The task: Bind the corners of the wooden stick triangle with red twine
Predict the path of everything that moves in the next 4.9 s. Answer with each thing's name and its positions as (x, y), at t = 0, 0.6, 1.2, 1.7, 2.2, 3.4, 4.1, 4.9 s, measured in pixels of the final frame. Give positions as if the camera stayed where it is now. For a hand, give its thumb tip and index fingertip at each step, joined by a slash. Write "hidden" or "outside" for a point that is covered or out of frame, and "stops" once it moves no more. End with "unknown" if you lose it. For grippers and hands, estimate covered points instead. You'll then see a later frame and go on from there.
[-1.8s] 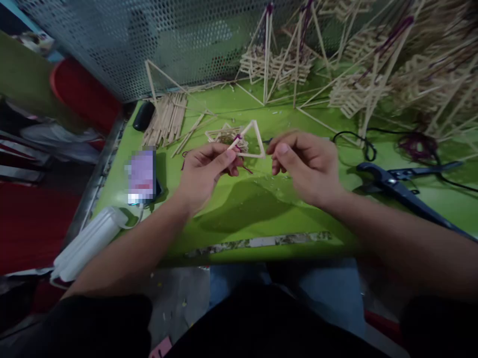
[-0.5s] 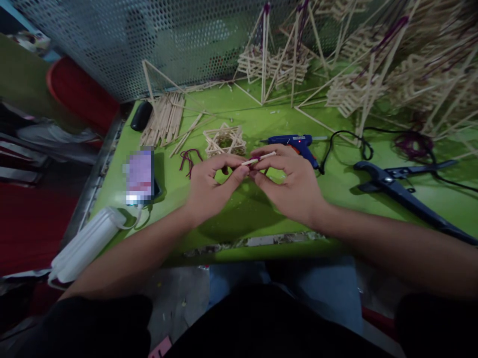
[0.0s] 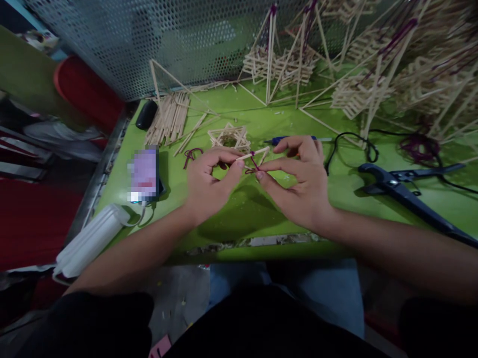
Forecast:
small wooden stick triangle: (254, 160) (250, 163) (247, 161) (263, 185) (266, 189) (255, 183) (250, 164) (248, 157)
piece of red twine: (255, 167) (255, 172) (292, 157) (292, 140) (273, 148) (265, 159) (258, 169) (254, 171)
left hand: (243, 161)/(242, 165) (238, 163)/(234, 170) (239, 160)/(232, 166) (257, 182)/(247, 185) (256, 185)/(248, 188) (248, 175)/(239, 180) (237, 163)/(234, 168) (237, 156)/(231, 163)
right hand: (258, 170)/(259, 173) (263, 177)/(264, 184) (299, 156)/(305, 170) (319, 125)/(324, 137) (290, 132)/(298, 142) (260, 162)/(266, 164) (264, 175)/(262, 182) (259, 185)/(255, 189)

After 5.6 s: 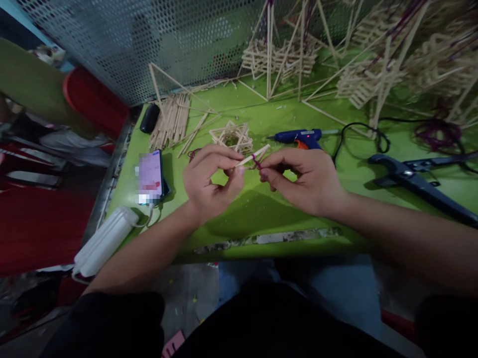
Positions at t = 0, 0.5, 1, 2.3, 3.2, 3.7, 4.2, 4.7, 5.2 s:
small wooden stick triangle: (252, 159) (249, 154) (249, 154) (260, 166) (266, 171) (266, 178) (262, 183) (254, 168) (256, 167)
piece of red twine: (257, 164) (262, 159) (257, 159) (261, 171) (267, 166) (269, 161) (270, 161) (265, 167) (258, 174)
left hand: (242, 167)/(238, 171) (241, 159)/(233, 167) (239, 158)/(233, 166) (250, 168)/(246, 175) (252, 165)/(250, 170) (254, 170)/(250, 175) (255, 173)/(247, 178) (253, 169)/(239, 176) (247, 168)/(240, 175)
right hand: (260, 174)/(263, 178) (263, 154)/(273, 170) (262, 163)/(265, 169) (249, 178)/(261, 170) (256, 165)/(259, 156) (257, 161)/(261, 163) (269, 152)/(270, 160) (272, 164)/(265, 172) (267, 180)/(257, 181)

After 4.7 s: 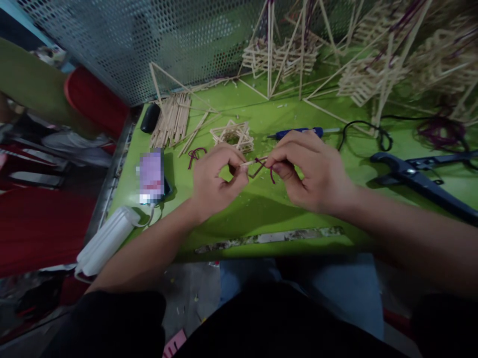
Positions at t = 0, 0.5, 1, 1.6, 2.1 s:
small wooden stick triangle: (255, 167) (257, 166) (256, 168) (248, 159) (231, 141)
piece of red twine: (266, 166) (260, 173) (262, 177) (262, 166) hidden
left hand: (254, 168)/(240, 175) (248, 166)/(241, 174) (249, 167)/(241, 174) (240, 157)/(236, 167) (224, 138)/(221, 147)
right hand: (273, 163)/(267, 171) (268, 179)/(258, 180) (268, 176)/(259, 180) (272, 168)/(265, 172) unknown

